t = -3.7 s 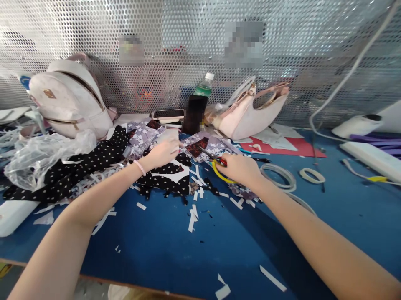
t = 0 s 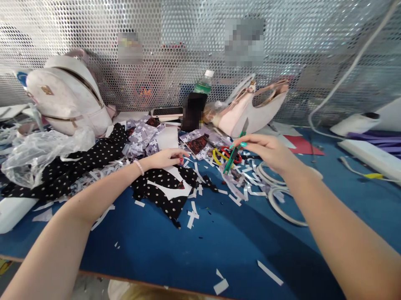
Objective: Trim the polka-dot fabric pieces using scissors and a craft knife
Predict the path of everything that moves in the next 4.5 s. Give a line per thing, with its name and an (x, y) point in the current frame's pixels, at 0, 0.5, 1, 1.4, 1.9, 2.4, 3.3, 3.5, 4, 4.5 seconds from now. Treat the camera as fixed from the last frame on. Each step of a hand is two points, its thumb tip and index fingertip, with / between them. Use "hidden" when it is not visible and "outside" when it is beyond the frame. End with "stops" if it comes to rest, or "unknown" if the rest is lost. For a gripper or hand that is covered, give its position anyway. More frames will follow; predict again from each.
long green craft knife: (234, 152) (223, 159) (207, 160) (204, 152) (192, 176) (207, 186) (237, 199) (239, 204) (242, 211) (236, 198)
small purple floral fabric scrap: (233, 179) (200, 171) (191, 162) hidden hidden hidden hidden hidden hidden hidden
left hand: (181, 161)/(189, 159) (180, 162)/(189, 160) (186, 163)/(203, 161) (195, 160)/(201, 167) (170, 145)/(180, 136) (176, 155)/(184, 153) (177, 157)/(183, 157) stops
right hand: (241, 146)/(232, 148) (228, 151)/(216, 155) (224, 151)/(209, 147) (226, 145)/(216, 141) (205, 169)/(196, 162) (195, 183)/(199, 184) (201, 191)/(217, 198) (202, 193)/(217, 201) (206, 199)/(219, 208) (201, 191)/(200, 194)

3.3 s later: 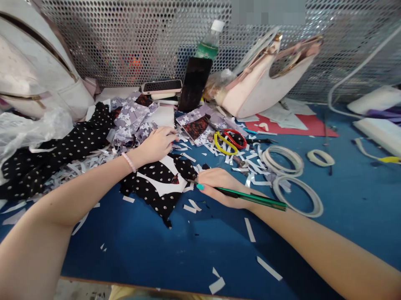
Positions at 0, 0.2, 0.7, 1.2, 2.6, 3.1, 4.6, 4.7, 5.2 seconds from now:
long green craft knife: (241, 196) (243, 202) (246, 209) (239, 194) (249, 197) (239, 199) (222, 184) (222, 186) (224, 189)
left hand: (170, 143)/(178, 143) (171, 143)/(178, 142) (170, 142)/(177, 142) (170, 143)/(177, 142) (170, 144)/(178, 143) (171, 144)/(178, 143) (178, 152)/(187, 153) (179, 153)/(186, 155) (183, 162)/(178, 164)
right hand: (198, 185)/(216, 193) (199, 188)/(216, 197) (203, 194)/(218, 204) (198, 185)/(196, 188) (206, 182)/(211, 195) (202, 186)/(213, 197) (193, 172)/(194, 177) (193, 172)/(194, 177) (194, 173)/(199, 181)

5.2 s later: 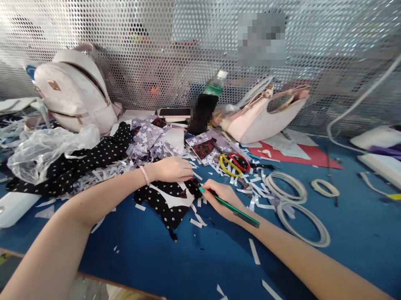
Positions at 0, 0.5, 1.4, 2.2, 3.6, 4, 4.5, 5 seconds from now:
scissors with red and yellow handles: (231, 163) (231, 163) (231, 163) (224, 158) (221, 155) (219, 156) (213, 154) (204, 151)
black polka-dot fabric piece with white pattern template: (167, 197) (167, 197) (167, 197) (188, 151) (169, 163) (172, 168) (170, 170) (169, 172)
long green craft knife: (229, 206) (237, 211) (238, 206) (207, 201) stops
left hand: (193, 179)/(188, 180) (192, 184)/(186, 181) (193, 182)/(181, 180) (173, 122)/(172, 135) (161, 136)/(163, 138) (165, 136)/(159, 138) (166, 134)/(159, 134) (166, 140)/(160, 138)
right hand: (203, 190)/(207, 197) (208, 193)/(220, 204) (210, 188)/(217, 198) (225, 165)/(222, 156) (217, 161)/(230, 154) (215, 161)/(228, 156) (212, 156)/(224, 154) (204, 157)/(214, 149)

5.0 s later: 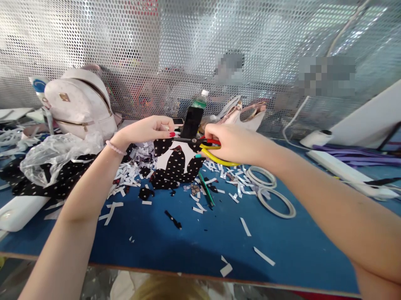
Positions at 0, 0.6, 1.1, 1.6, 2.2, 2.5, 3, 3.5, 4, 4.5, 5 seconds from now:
scissors with red and yellow handles: (202, 145) (196, 147) (192, 146) (189, 146) (192, 146) (192, 145) (192, 146) (192, 146) (192, 147) (195, 145) (191, 145)
left hand: (173, 137)/(168, 136) (174, 139)/(167, 140) (177, 135)/(167, 138) (173, 136)/(167, 140) (163, 143)/(157, 143) (156, 139)/(151, 143) (157, 141)/(151, 145) (155, 140)/(155, 142) (161, 134)/(160, 138) stops
right hand: (202, 150)/(209, 144) (184, 156)/(197, 137) (180, 155)/(194, 138) (177, 154)/(191, 137) (182, 153)/(195, 140) (183, 152)/(196, 140) (185, 152)/(195, 141) (184, 151)/(195, 141) (184, 153)/(195, 140) (188, 150)/(200, 140) (184, 153)/(196, 140)

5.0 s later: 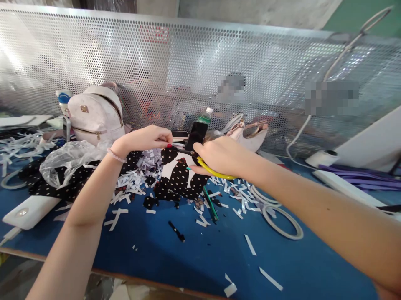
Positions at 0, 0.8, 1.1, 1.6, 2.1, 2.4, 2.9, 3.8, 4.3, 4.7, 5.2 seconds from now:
scissors with red and yellow handles: (197, 157) (193, 156) (193, 157) (191, 156) (189, 156) (188, 155) (188, 157) (193, 155) (211, 153) (218, 174) (227, 175)
black polka-dot fabric piece with white pattern template: (179, 175) (178, 174) (178, 174) (177, 174) (177, 175) (177, 174) (177, 175) (180, 173) (179, 159) (185, 173) (196, 177)
left hand: (170, 145)/(168, 149) (168, 145)/(166, 149) (170, 144)/(168, 148) (169, 145)/(166, 147) (169, 146)/(166, 149) (170, 145)/(166, 149) (171, 145)/(167, 149) (169, 147)/(176, 142) (180, 139)/(176, 145) (193, 156)/(191, 158) (203, 155)/(202, 156)
right hand: (191, 164)/(202, 153) (190, 166)/(198, 150) (186, 168)/(198, 151) (184, 169)/(196, 150) (179, 164)/(194, 150) (177, 166)/(191, 147) (177, 164)/(191, 148) (183, 160)/(196, 150) (196, 149)/(210, 152) (207, 170)/(209, 176) (217, 171)/(205, 171)

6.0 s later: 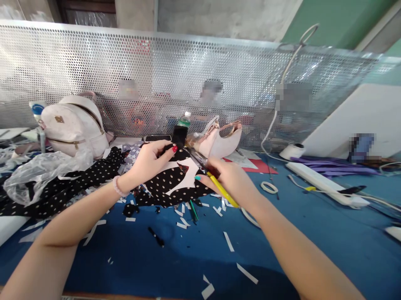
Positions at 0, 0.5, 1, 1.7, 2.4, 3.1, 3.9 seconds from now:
scissors with red and yellow handles: (209, 172) (211, 174) (218, 170) (213, 172) (204, 168) (198, 163) (196, 167)
black polka-dot fabric piece with white pattern template: (172, 178) (175, 183) (184, 180) (188, 183) (183, 184) (176, 179) (176, 184)
left hand: (175, 148)/(178, 151) (181, 158)/(181, 155) (176, 153)/(176, 152) (181, 155)/(179, 159) (171, 164)/(175, 161) (169, 156)/(165, 156) (168, 155)/(166, 156)
right hand: (193, 172)/(212, 175) (196, 175)/(215, 177) (200, 168)/(218, 173) (199, 173)/(216, 175) (191, 169)/(207, 168) (189, 166)/(201, 160) (184, 170)/(199, 162)

